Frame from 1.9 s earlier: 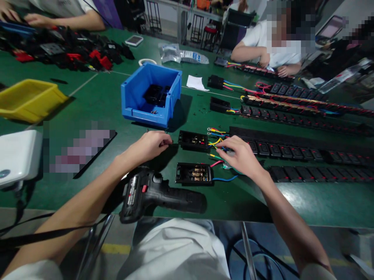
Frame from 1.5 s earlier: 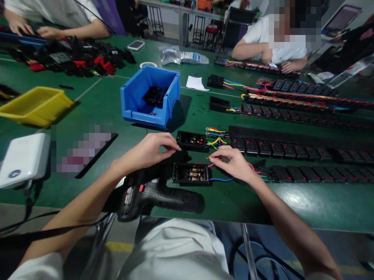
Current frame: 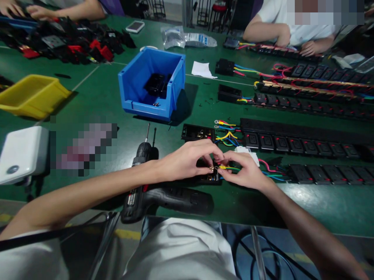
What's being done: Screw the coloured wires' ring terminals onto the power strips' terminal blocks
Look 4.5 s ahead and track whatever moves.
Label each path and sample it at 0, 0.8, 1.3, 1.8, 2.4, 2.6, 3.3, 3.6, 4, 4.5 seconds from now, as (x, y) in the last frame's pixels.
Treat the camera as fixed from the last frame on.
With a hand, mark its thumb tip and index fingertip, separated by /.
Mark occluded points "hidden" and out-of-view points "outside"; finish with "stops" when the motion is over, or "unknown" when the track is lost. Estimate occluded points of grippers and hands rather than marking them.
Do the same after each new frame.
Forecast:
left hand: (214, 171)/(221, 163) (215, 169)/(210, 158) (211, 169)/(213, 164) (207, 168)/(210, 168) (205, 169)/(209, 167) (205, 169)/(210, 167) (205, 167)/(210, 165) (207, 169)/(210, 167) (206, 167)/(209, 167) (206, 167)/(208, 169)
right hand: (220, 170)/(219, 165) (222, 171)/(213, 165) (222, 164)/(220, 162) (226, 168)/(229, 174) (224, 170)/(231, 175) (223, 170)/(228, 173) (227, 173)/(231, 174) (225, 175)/(230, 176) (222, 174)/(227, 175) (218, 174)/(220, 175)

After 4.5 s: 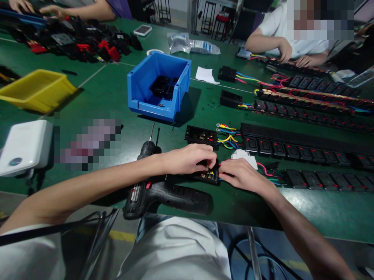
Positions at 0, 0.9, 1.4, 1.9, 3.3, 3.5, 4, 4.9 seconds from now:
right hand: (219, 175)/(221, 176) (219, 176)/(219, 176) (217, 175)/(218, 175) (220, 176)/(220, 175) (220, 168)/(225, 169) stops

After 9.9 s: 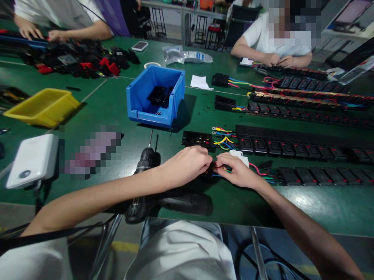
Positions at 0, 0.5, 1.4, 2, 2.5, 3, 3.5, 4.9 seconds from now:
green wire with yellow ring terminal: (228, 169) (229, 169) (229, 169) (229, 172) (228, 170) (229, 171) (228, 171) (238, 177)
left hand: (208, 164)/(203, 169) (204, 168)/(207, 172) (198, 176)/(208, 167) (198, 178)/(204, 172) (199, 176)/(206, 168) (199, 177)/(204, 170) stops
right hand: (216, 170)/(220, 171) (215, 170)/(219, 171) (216, 170)/(220, 172) (218, 173)/(215, 173) (217, 171)/(218, 171) (217, 171)/(217, 172) (217, 172)/(218, 172) (179, 208)/(174, 185)

